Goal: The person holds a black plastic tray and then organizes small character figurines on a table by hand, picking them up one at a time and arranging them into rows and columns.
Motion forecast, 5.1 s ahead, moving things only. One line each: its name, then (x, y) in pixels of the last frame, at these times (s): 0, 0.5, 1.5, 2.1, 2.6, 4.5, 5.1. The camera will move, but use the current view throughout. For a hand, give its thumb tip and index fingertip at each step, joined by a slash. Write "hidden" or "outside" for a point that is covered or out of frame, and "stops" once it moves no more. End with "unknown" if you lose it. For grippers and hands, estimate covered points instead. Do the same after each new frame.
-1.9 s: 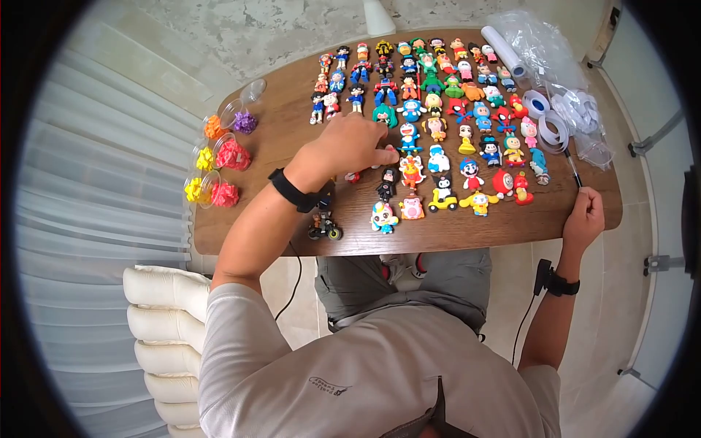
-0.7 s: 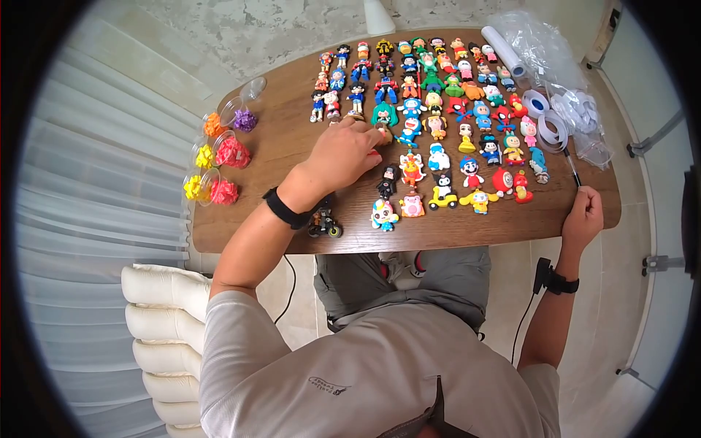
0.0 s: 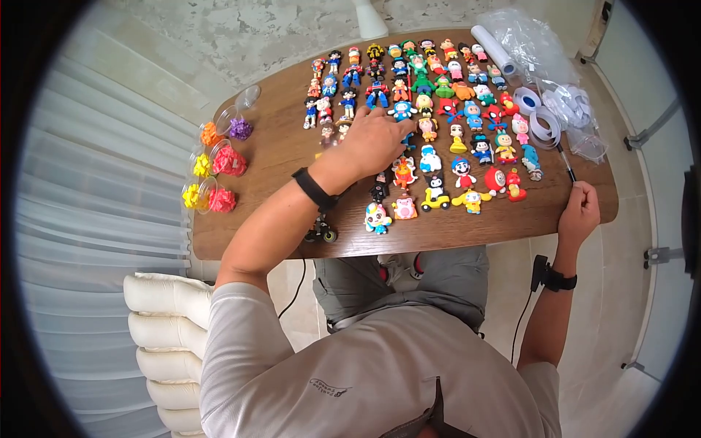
red and white lucky cat figurine: (345, 176) (345, 176) (345, 176) (345, 176) (345, 176) (343, 175) (348, 199)
left hand: (399, 148)/(409, 128) (367, 129)/(368, 116) (380, 185)/(376, 165) (372, 163)/(356, 155) (373, 141)/(370, 129) (344, 176)/(341, 156) (359, 168)/(354, 151)

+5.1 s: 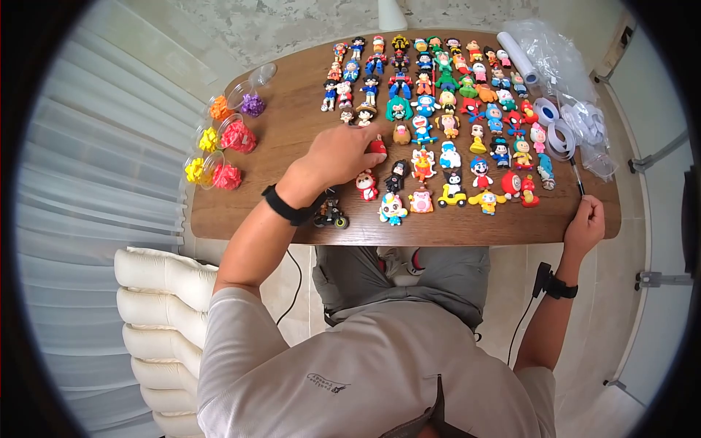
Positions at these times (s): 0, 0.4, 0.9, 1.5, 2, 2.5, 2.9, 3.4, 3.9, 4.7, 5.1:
red soda can figurine: (377, 147) (363, 154) stops
left hand: (381, 156)/(376, 138) (364, 162)/(369, 143) (353, 154)/(361, 136) (363, 119)/(362, 101) (364, 117)/(361, 104) (361, 163)/(360, 144) (359, 199)/(359, 176) (318, 207)/(320, 180) (315, 212)/(308, 186) (313, 200)/(311, 168) (310, 145)/(317, 131)

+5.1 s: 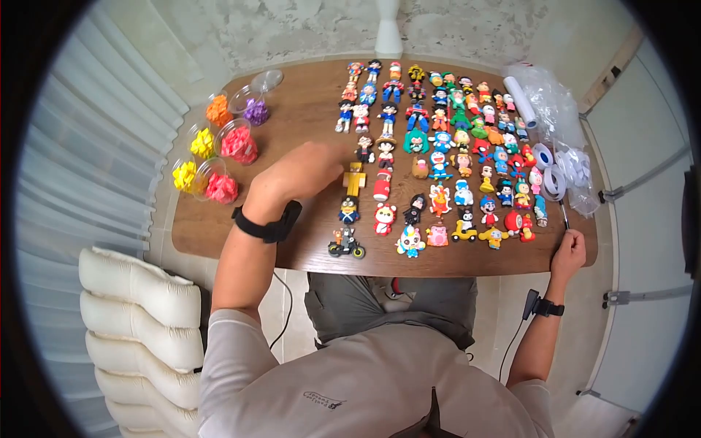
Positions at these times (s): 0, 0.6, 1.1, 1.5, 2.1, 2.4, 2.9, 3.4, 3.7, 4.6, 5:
black-robed figurine: (414, 209) (414, 209) (414, 209) (414, 209) (414, 209) (414, 209) (417, 202) (414, 198) (415, 196) (421, 195) (422, 195)
left hand: (334, 169)/(340, 154) (322, 156)/(333, 151) (334, 150)/(337, 144) (421, 179)/(423, 151) (416, 175)/(414, 153) (416, 177)/(417, 155) (424, 209)/(420, 189) (423, 196)/(404, 187) (423, 198)/(407, 186) (419, 209)/(408, 199) (421, 207)/(416, 183)

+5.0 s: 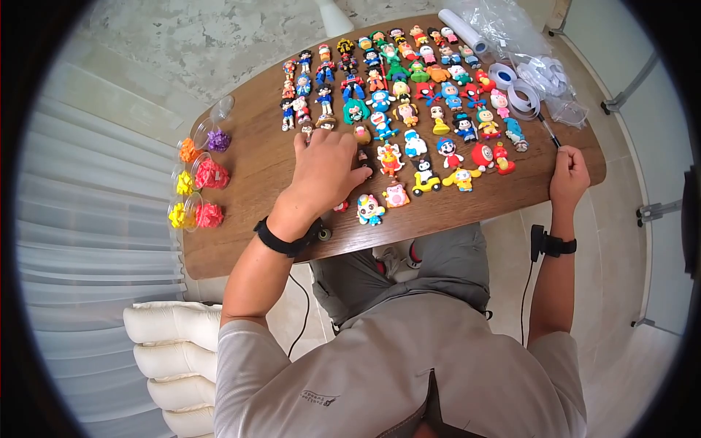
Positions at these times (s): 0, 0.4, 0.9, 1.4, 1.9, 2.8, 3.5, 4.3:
left hand: (363, 173)/(353, 152) (366, 178)/(359, 145) (368, 211)/(361, 178) (367, 219)/(369, 184) (365, 218)/(369, 183) (390, 170)/(387, 138) (412, 78)/(412, 54) (428, 73)/(418, 56)

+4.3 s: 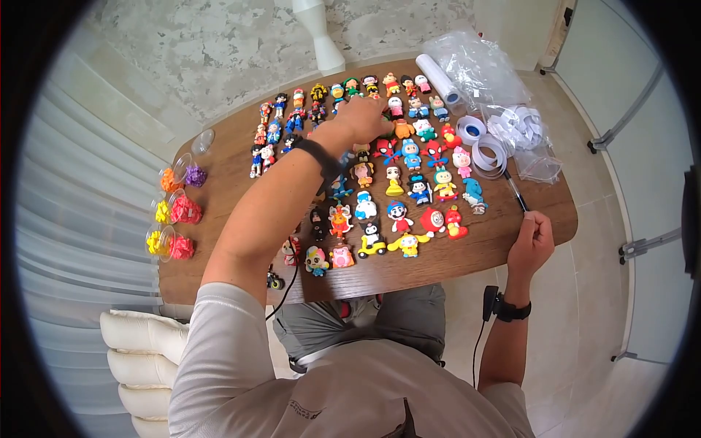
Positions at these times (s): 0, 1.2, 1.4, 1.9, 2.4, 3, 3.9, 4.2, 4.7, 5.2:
left hand: (391, 129)/(383, 109) (390, 133)/(384, 116) (345, 146)/(342, 133) (224, 243)/(223, 238) (215, 268)/(219, 280) (217, 266)/(220, 280) (220, 265)/(222, 275) (220, 266)/(222, 275) (219, 267)/(222, 276) (216, 269)/(219, 280)
right hand: (531, 213)/(526, 215) (530, 213)/(525, 216) (528, 213)/(525, 215) (523, 212)/(521, 218) (518, 210)/(517, 214) (518, 210)/(517, 213) (521, 212)/(520, 215) (519, 213)/(518, 215) (515, 213)/(515, 214) (511, 211)/(512, 215)

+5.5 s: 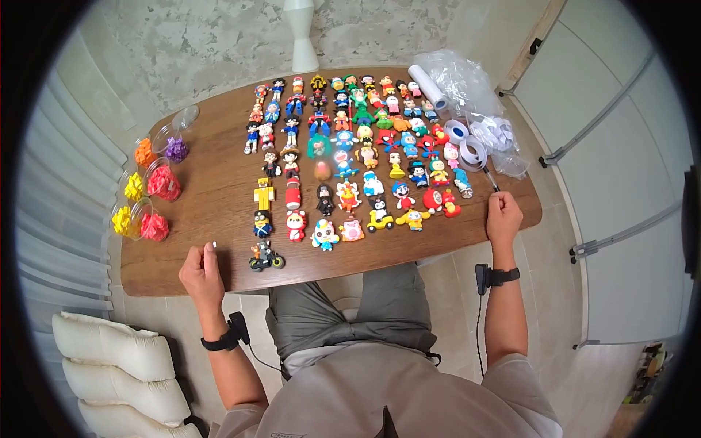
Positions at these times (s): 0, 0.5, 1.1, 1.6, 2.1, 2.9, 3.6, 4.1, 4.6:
left hand: (208, 243)/(209, 258) (213, 242)/(214, 255) (213, 240)/(211, 258) (212, 240)/(213, 255) (212, 242)/(213, 256) (198, 244)/(191, 229) (194, 244)/(180, 224) (207, 241)/(208, 244) (210, 241)/(211, 252)
right hand: (495, 195)/(494, 199) (496, 194)/(495, 198) (495, 194)/(494, 196) (494, 193)/(493, 197) (524, 185)/(522, 182) (532, 171)/(549, 167) (525, 171)/(538, 167) (524, 172)/(535, 169) (523, 173)/(532, 171)

